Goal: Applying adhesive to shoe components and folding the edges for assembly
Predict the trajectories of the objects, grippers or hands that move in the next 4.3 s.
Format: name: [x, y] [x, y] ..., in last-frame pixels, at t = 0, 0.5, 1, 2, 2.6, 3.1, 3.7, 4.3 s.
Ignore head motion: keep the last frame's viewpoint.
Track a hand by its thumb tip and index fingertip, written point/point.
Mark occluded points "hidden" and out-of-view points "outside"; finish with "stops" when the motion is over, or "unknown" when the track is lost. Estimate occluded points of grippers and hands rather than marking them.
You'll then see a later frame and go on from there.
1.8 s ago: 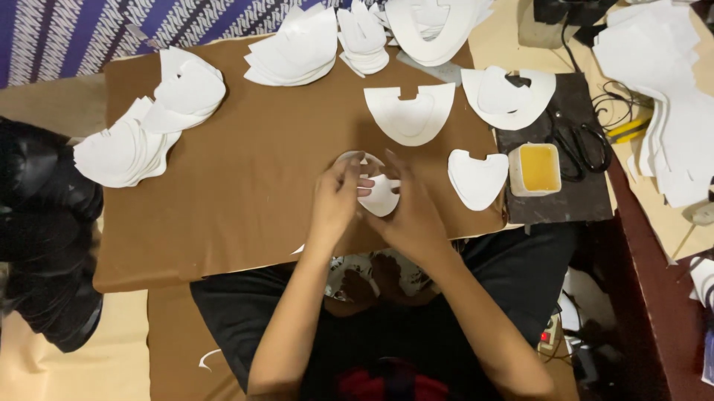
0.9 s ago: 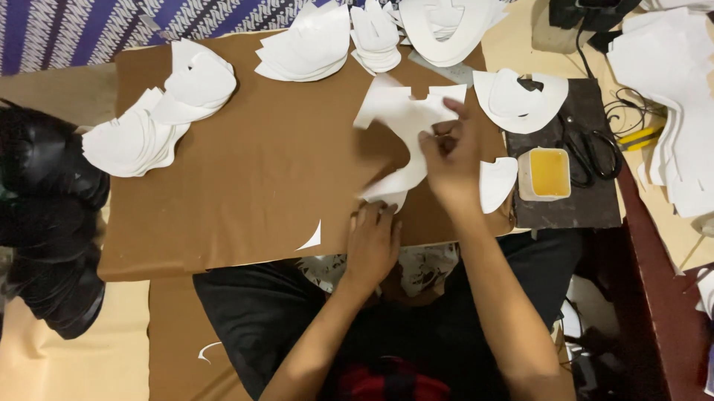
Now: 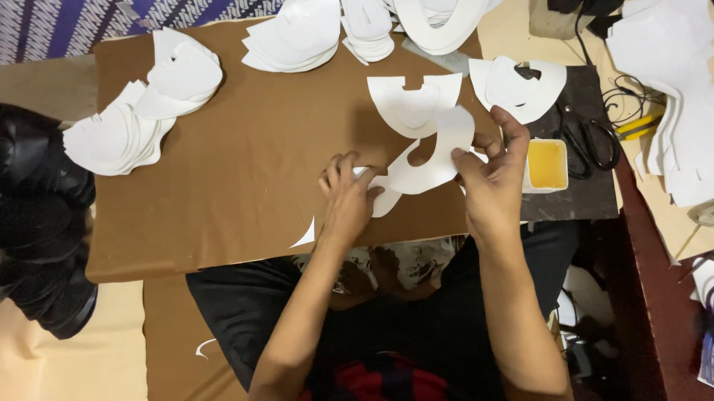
white U-shaped shoe piece: [440, 158] [432, 158] [379, 207] [381, 222] [381, 220] [380, 220] [380, 218] [385, 216]
left hand: [381, 191]/[379, 174] [373, 178]/[371, 172] [391, 210]/[381, 183] [364, 223]/[356, 216] [365, 219]/[352, 219] [366, 220]/[350, 222] [357, 223]/[377, 196] [383, 215]/[379, 195]
right hand: [462, 152]/[500, 114] [443, 160]/[487, 118] [426, 202]/[427, 193] [397, 219]/[439, 160] [399, 218]/[439, 159] [394, 214]/[433, 156] [393, 213]/[425, 150] [389, 210]/[417, 146]

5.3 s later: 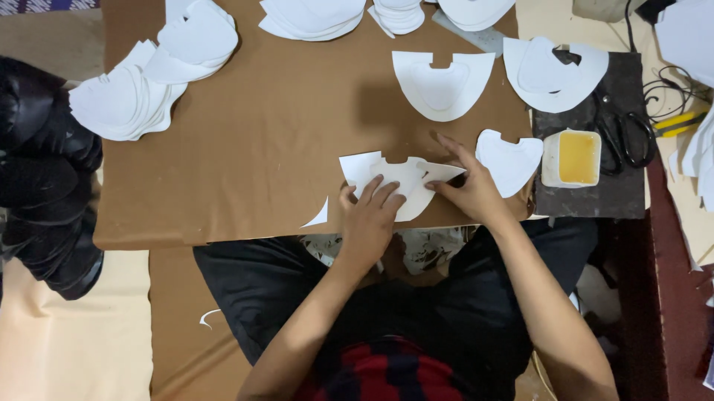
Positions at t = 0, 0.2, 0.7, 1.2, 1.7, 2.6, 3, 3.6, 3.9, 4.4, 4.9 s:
left hand: [396, 203]/[400, 199] [394, 207]/[402, 201] [398, 206]/[406, 202] [403, 204]/[419, 185] [405, 206]/[420, 182] [405, 202]/[419, 183] [404, 202]/[420, 182] [401, 206]/[419, 183] [401, 204]/[416, 183] [406, 215]/[398, 174] [404, 222]/[399, 176]
right hand: [421, 187]/[433, 133] [422, 185]/[430, 127] [418, 184]/[419, 127] [426, 175]/[423, 128] [420, 159]/[412, 117] [414, 159]/[424, 112] [410, 159]/[432, 132] [420, 163]/[441, 136] [422, 170]/[443, 145] [415, 188]/[440, 162] [404, 206]/[426, 177]

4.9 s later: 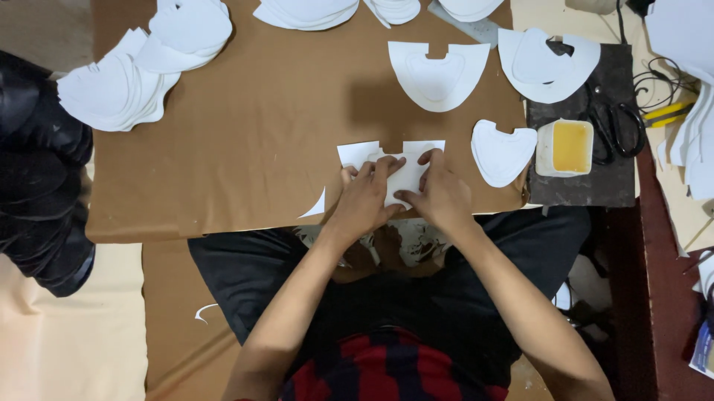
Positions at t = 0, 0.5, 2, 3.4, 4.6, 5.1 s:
white U-shaped shoe piece: [397, 190] [390, 194] [390, 154] [406, 159] stops
left hand: [401, 211]/[396, 165] [400, 238]/[389, 230] [410, 201]/[403, 173] [391, 178]/[398, 155] [390, 182]/[413, 184] [402, 191]/[409, 189]
right hand: [401, 195]/[423, 166] [419, 169]/[434, 129] [407, 154]/[415, 145] [427, 176]/[432, 167] [428, 199]/[434, 182] [430, 188]/[426, 182]

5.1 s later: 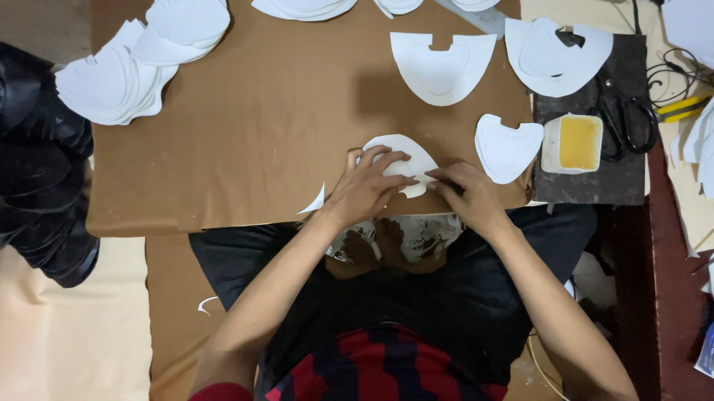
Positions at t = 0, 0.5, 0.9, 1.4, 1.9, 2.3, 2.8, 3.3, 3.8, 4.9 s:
white U-shaped shoe piece: [408, 154] [408, 154] [411, 154] [401, 152] [393, 152] [394, 155] [397, 153] [397, 156] [397, 158] [409, 139]
left hand: [403, 187]/[411, 185] [404, 189]/[413, 183] [405, 191]/[415, 181] [371, 166]/[349, 138] [372, 181]/[385, 155] [386, 184]/[384, 154] [397, 209]/[372, 173] [403, 230]/[397, 195] [389, 157]/[378, 146] [381, 159]/[404, 141]
right hand: [431, 184]/[428, 178] [431, 198]/[419, 196] [424, 215]/[419, 204] [417, 223]/[418, 191] [400, 181]/[400, 147] [404, 209]/[411, 166] [394, 237]/[418, 188] [418, 210]/[430, 170] [408, 158]/[430, 124] [418, 130]/[439, 104]

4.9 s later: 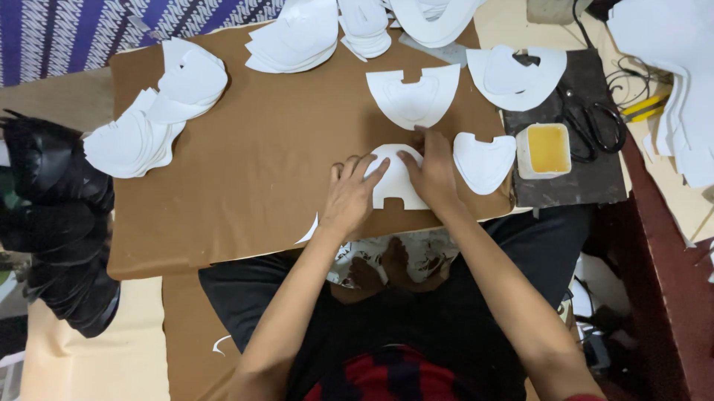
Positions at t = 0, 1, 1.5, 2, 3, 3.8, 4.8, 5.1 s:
white U-shaped shoe piece: [394, 162] [396, 160] [397, 161] [395, 161] [303, 65] [305, 36] stops
small white notched shoe insert: [394, 184] [395, 183] [394, 183] [394, 183] [302, 37] [303, 23] stops
white U-shaped shoe piece: [414, 113] [414, 113] [414, 113] [414, 113] [414, 113] [416, 105] [405, 106] [464, 129]
small white notched shoe insert: [413, 97] [413, 97] [413, 97] [413, 97] [413, 97] [408, 91] [359, 73] [371, 148]
left hand: [369, 182]/[388, 164] [375, 202]/[377, 178] [383, 200]/[374, 175] [388, 180]/[357, 140] [318, 81]/[302, 80] [413, 116]/[410, 102] [337, 85]/[338, 87] [372, 162]/[376, 164]
right hand: [400, 153]/[415, 127] [417, 186]/[433, 149] [404, 197]/[442, 146] [403, 196]/[427, 150] [414, 172]/[427, 153] [424, 162]/[439, 146] [422, 100]/[454, 95] [476, 125]/[520, 102]

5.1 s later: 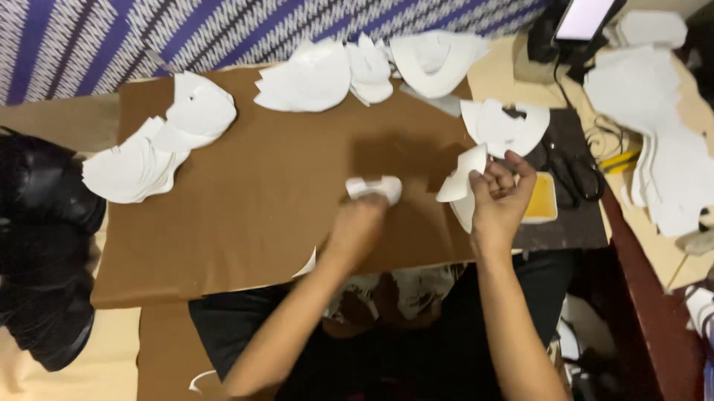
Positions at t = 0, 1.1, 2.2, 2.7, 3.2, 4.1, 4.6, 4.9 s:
white U-shaped shoe piece: [463, 178] [432, 171] [400, 242] [395, 255] [394, 243] [398, 241] stops
small white notched shoe insert: [374, 189] [397, 213] stops
left hand: [373, 202]/[376, 204] [409, 224]/[394, 199] [393, 231]/[390, 211] [388, 245]/[378, 234] [387, 242]/[377, 231] [384, 236]/[372, 235] stops
right hand: [473, 174]/[514, 157] [446, 166]/[460, 136] [408, 220]/[415, 201] [405, 249]/[411, 227] [403, 240]/[410, 218] [407, 232]/[418, 220] stops

